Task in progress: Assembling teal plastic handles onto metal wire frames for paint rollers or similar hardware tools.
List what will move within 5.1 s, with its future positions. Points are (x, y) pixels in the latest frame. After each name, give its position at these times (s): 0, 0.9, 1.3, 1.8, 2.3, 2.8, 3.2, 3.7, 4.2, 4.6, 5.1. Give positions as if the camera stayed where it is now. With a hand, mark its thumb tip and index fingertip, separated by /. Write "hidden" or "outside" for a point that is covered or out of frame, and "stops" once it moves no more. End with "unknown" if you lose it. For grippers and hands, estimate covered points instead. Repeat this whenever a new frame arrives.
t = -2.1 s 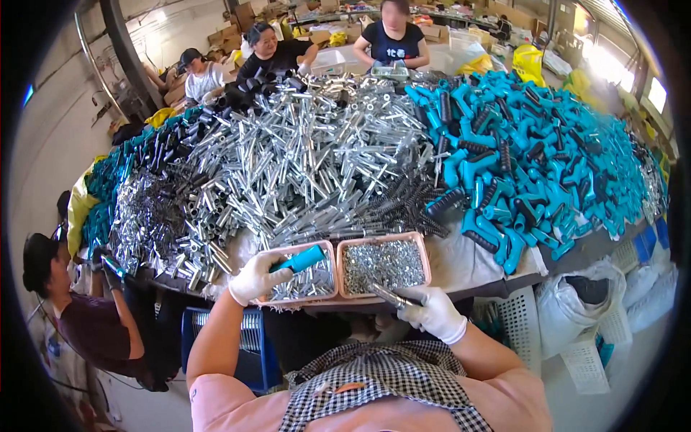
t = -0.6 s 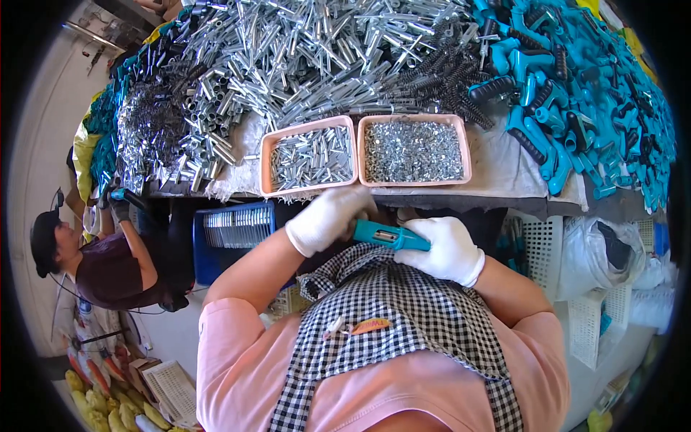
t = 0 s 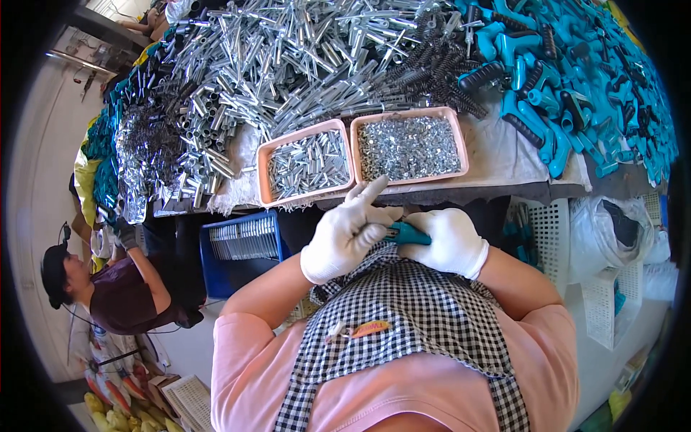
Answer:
teal tool body with black grip: (408, 233) (405, 247) (428, 224) (428, 202) (425, 201) (430, 223) (434, 217) (443, 176) (418, 189) (419, 214) (439, 228)
metal plunger tube: hidden hidden hidden hidden hidden hidden hidden (476, 228) (451, 234) (450, 248) hidden
left hand: (390, 235)/(392, 220) (396, 262)/(385, 236) (406, 203)/(404, 169) (382, 146)/(378, 146) (399, 181)/(396, 171) (403, 235)/(416, 208) (403, 217)/(408, 197) (385, 156)/(378, 158) (384, 168)/(393, 161) (399, 211)/(398, 205) (413, 237)/(415, 216)
right hand: (402, 253)/(408, 231) (408, 263)/(411, 238) (438, 248)/(431, 214) (447, 233)/(447, 200) (435, 226)/(435, 194) (440, 244)/(433, 210) (438, 233)/(427, 181) (460, 201)/(440, 173) (434, 209)/(412, 183) (431, 228)/(401, 200) (451, 246)/(424, 214)

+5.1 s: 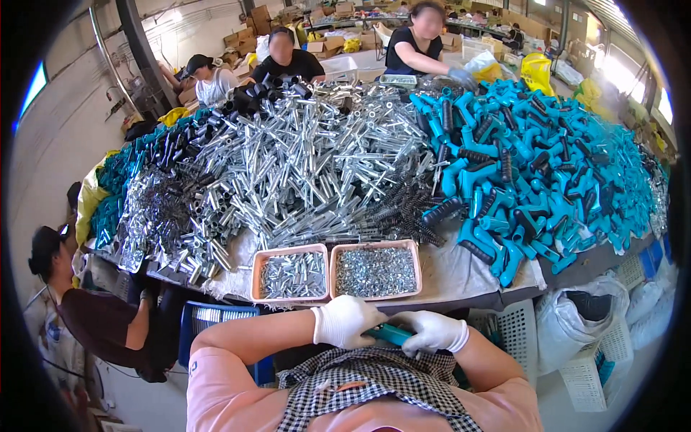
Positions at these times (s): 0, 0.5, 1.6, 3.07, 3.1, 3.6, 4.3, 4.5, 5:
teal tool body with black grip: (393, 335) (399, 330) (424, 272) (335, 317) (332, 315) (363, 326) (372, 320) (359, 320) (350, 329)
teal L-shaped handle with black grip: (476, 244) (476, 244) (476, 244) (476, 244) (476, 244) (476, 244) (493, 246) (470, 239) (409, 323)
left hand: (371, 341)/(375, 325) (386, 339)/(384, 322) (391, 185)/(389, 177) (352, 324)/(352, 324) (352, 321)/(349, 323) (371, 344)/(368, 325) (380, 339)/(376, 320) (364, 335)/(357, 315) (346, 341)/(338, 325)
right hand: (402, 348)/(382, 324) (401, 345)/(389, 310) (443, 284)/(415, 290) (358, 203)/(355, 190) (359, 200)/(357, 187) (377, 323)/(376, 309) (460, 248)/(461, 225) (461, 249)/(461, 225) (408, 336)/(393, 313)

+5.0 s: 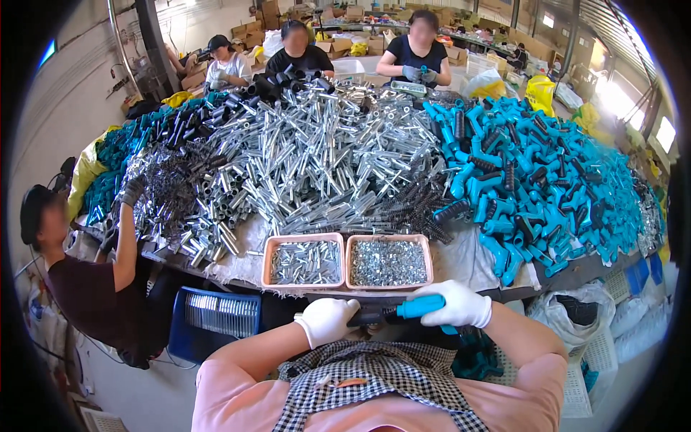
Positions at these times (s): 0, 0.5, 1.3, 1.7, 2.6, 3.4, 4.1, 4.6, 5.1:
teal tool body with black grip: (362, 318) (360, 355) (338, 301) (342, 302) (364, 333) (334, 267) (326, 329) (334, 336) (339, 340)
metal plunger tube: hidden (316, 362) hidden hidden hidden (318, 227) (358, 312) (359, 321) (360, 331)
teal L-shaped handle with black grip: (428, 308) (416, 321) (398, 284) (384, 289) (404, 321) (367, 321) (318, 348) (314, 357) hidden
left hand: (358, 329)/(349, 313) (356, 375)/(356, 370) (345, 311)/(339, 305) (349, 313)/(344, 305) (362, 338)/(360, 329) (314, 241)/(319, 238) (360, 317)/(353, 332) (370, 316)/(376, 313) (373, 331)/(373, 317)
right hand: (423, 322)/(409, 301) (412, 344)/(402, 343) (419, 293)/(405, 267) (404, 314)/(388, 296) (393, 316)/(383, 284) (365, 343)/(352, 301) (457, 227)/(458, 228) (418, 284)/(410, 276) (370, 326)/(364, 316)

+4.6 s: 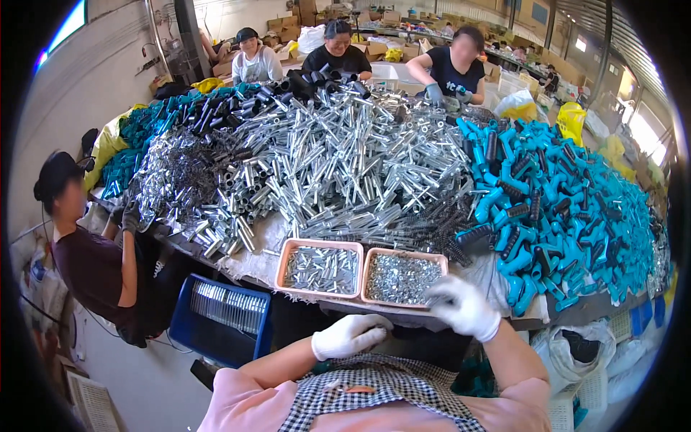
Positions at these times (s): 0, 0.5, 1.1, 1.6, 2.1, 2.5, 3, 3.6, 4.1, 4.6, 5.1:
teal tool body with black grip: (343, 348) (347, 352) (354, 352) (363, 349) (366, 352) (367, 354) (331, 343) (331, 339) (337, 363) (324, 365) (311, 347)
metal plunger tube: (371, 336) (370, 346) (374, 340) (392, 333) (396, 336) (397, 345) (391, 348) (390, 351) (374, 361) (364, 355) (363, 339)
teal L-shaped handle with black grip: (321, 367) hidden hidden hidden hidden hidden (277, 328) (277, 318) (271, 347) (263, 388) (259, 350)
left hand: (383, 333)/(389, 330) (384, 349)/(384, 334) (384, 349)/(386, 334) (390, 347)/(390, 333) (390, 350)/(391, 338) (390, 357)/(395, 345) (379, 361)/(370, 347) (373, 360)/(366, 347) (368, 371)/(361, 361) (358, 362)/(349, 367) (351, 343)/(346, 339)
right hand: (435, 307)/(428, 298) (381, 343)/(377, 332) (387, 343)/(379, 342) (393, 346)/(393, 327) (392, 351)/(403, 338) (397, 352)/(406, 340) (394, 338)/(403, 358) (391, 342)/(405, 364) (382, 365)/(397, 360) (375, 367)/(381, 349) (376, 339)/(376, 344)

